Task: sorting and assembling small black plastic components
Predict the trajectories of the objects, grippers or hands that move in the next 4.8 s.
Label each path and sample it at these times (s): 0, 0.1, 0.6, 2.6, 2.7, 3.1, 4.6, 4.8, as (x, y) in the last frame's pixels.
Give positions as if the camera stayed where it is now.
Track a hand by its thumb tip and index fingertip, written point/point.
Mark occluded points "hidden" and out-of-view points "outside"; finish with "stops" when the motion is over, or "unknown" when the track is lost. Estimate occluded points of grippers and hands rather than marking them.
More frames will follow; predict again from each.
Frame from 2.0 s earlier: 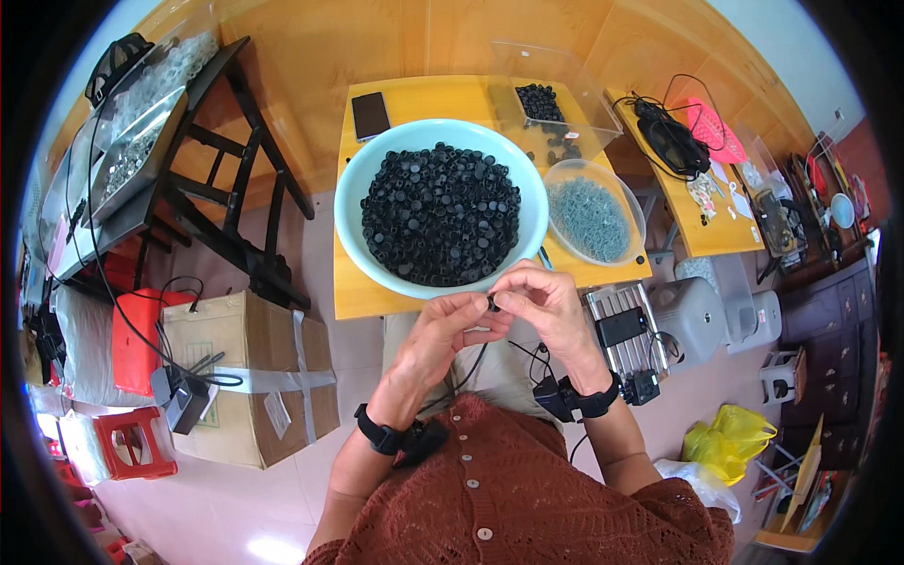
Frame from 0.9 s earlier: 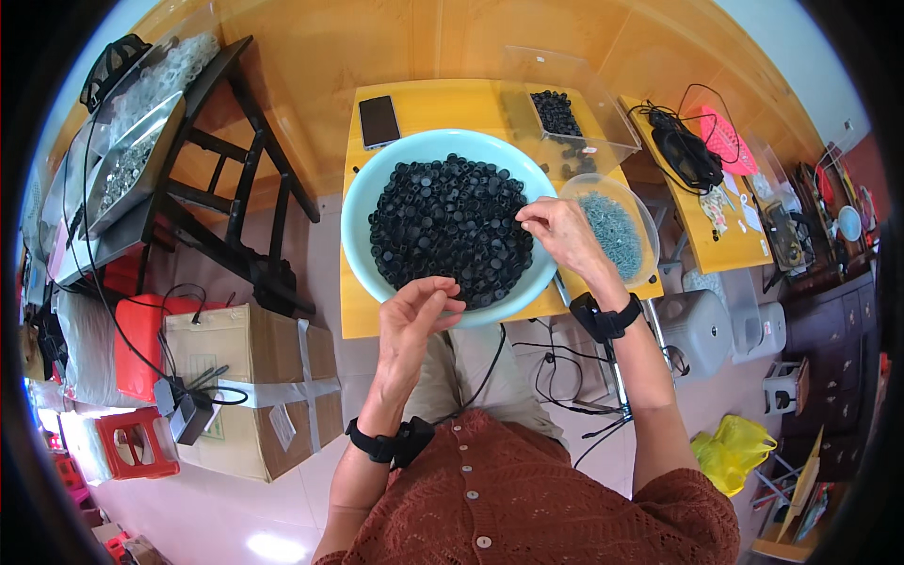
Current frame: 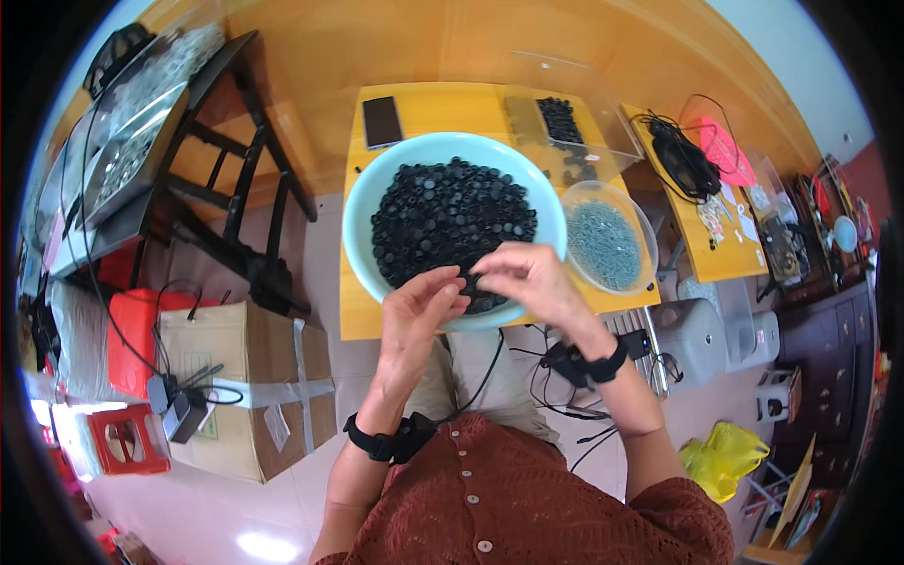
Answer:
small black plastic insert: (470, 277) (473, 292) (472, 288) (472, 287) hidden hidden (541, 305) (535, 315)
small bluish metal spring: hidden hidden hidden (595, 256) (594, 253) (589, 248) (552, 304) hidden
right hand: (482, 279)/(479, 269) (482, 295)/(474, 281) (588, 256)/(590, 250) (598, 248)/(593, 243) (599, 245)/(595, 245) (596, 249)/(591, 242) (556, 311)/(557, 284) (546, 323)/(548, 294)

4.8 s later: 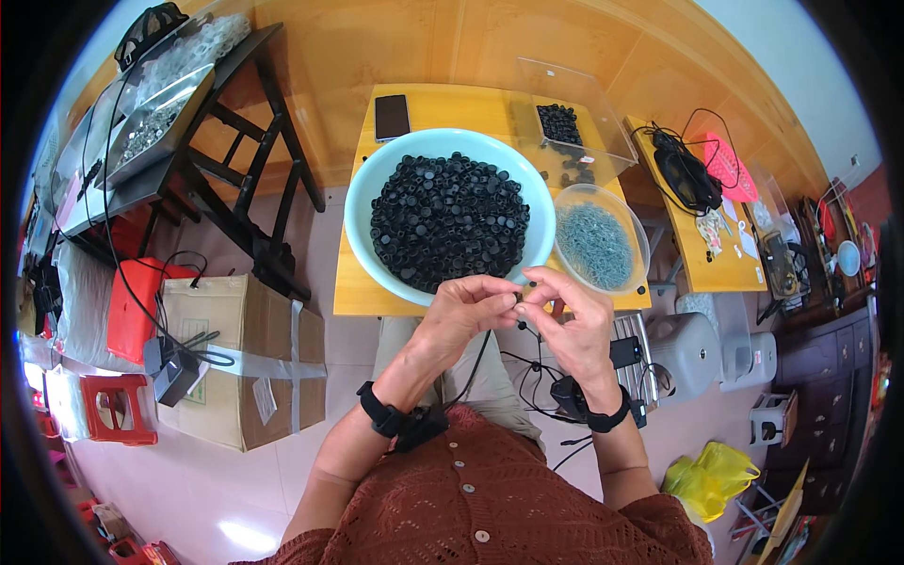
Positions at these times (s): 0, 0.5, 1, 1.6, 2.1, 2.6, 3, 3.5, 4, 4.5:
round black plastic cap: hidden hidden hidden hidden (453, 255) (477, 283) (498, 290) (521, 290) stops
left hand: (509, 297)/(517, 289) (492, 297)/(506, 292) (474, 281)/(481, 267) (432, 241)/(431, 229) (446, 252)/(450, 242) (465, 277)/(478, 268) (482, 283)/(499, 270) (506, 285)/(522, 275) stops
right hand: (528, 305)/(530, 275) (514, 306)/(525, 285) (507, 313)/(524, 293) (518, 317)/(533, 303) (504, 302)/(515, 290) (502, 303)/(507, 287) (513, 307)/(520, 284) (536, 302)/(549, 276) (534, 301)/(546, 275) (532, 304)/(540, 275)

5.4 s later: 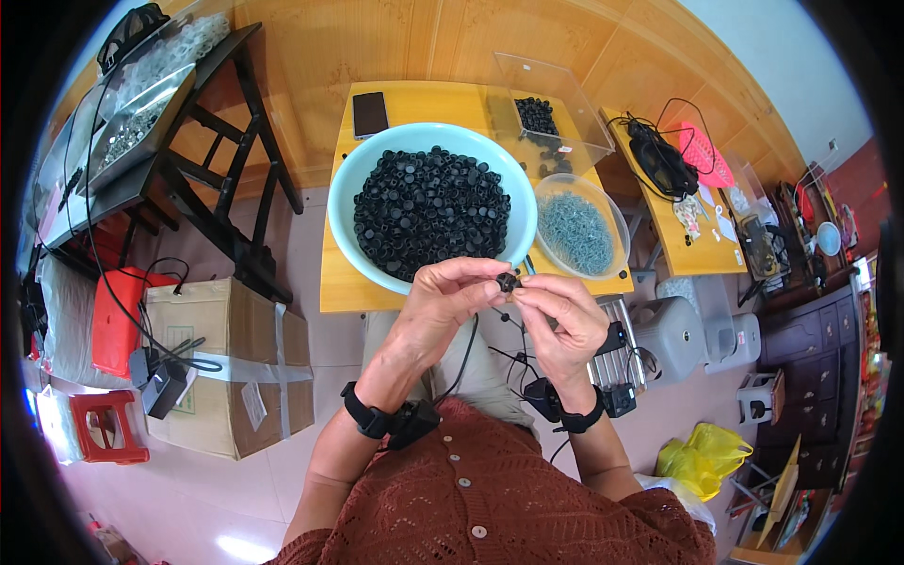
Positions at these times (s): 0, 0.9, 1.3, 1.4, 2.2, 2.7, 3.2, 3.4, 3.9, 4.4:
round black plastic cap: (506, 282) (504, 283) (504, 284) (503, 285) (500, 294) (493, 308) stops
left hand: (493, 286)/(502, 266) (494, 291)/(504, 269) (493, 292)/(503, 270) (494, 293)/(504, 270) (489, 295)/(500, 284) (484, 301)/(495, 296) (485, 298)/(496, 289) (484, 302)/(493, 294) (481, 310)/(493, 300) (483, 310)/(496, 298)
right hand: (520, 299)/(522, 291) (524, 299)/(524, 290) (518, 301)/(517, 292) (517, 301)/(516, 293) (509, 303)/(509, 286) (499, 315)/(504, 298) (494, 312)/(496, 295) (494, 314)/(496, 297) stops

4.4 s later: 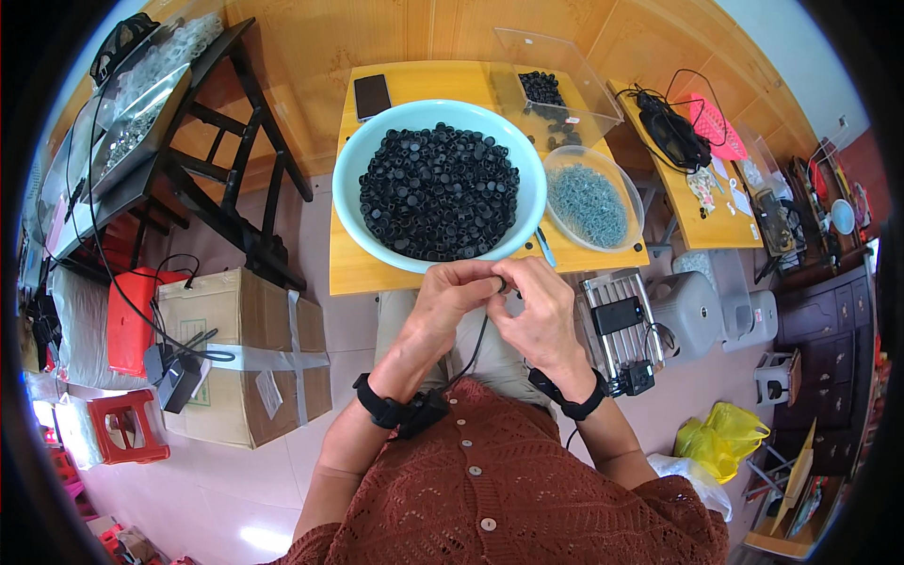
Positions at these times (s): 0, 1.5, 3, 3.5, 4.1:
round black plastic cap: (503, 285) (505, 268) (509, 265) stops
left hand: (494, 284)/(507, 273) (490, 269)/(498, 255) (492, 265)/(509, 264) (495, 267)/(517, 266) (495, 267)/(517, 264)
right hand: (502, 294)/(501, 269) (507, 282)/(516, 261) (510, 277)/(513, 250) stops

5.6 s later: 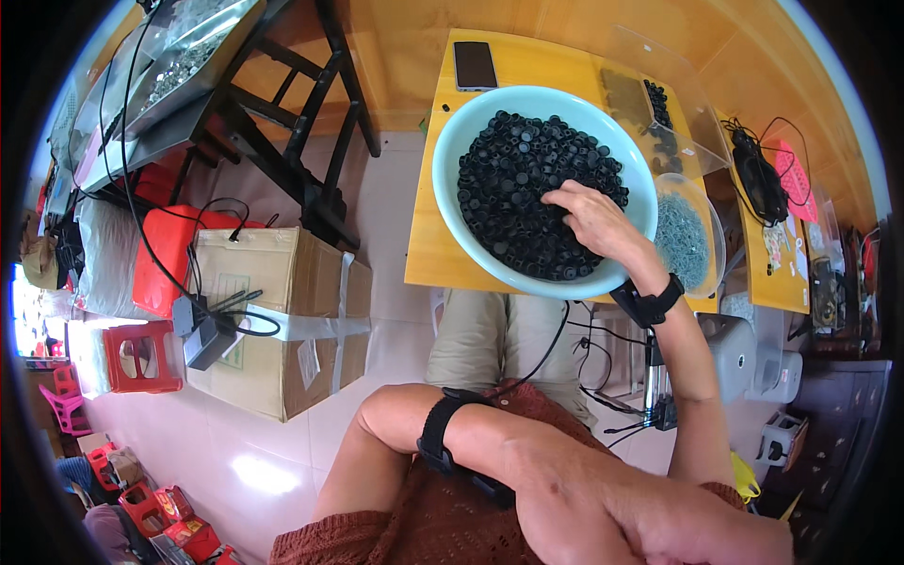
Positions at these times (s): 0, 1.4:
right hand: (568, 216)/(552, 199) (590, 225)/(588, 214)

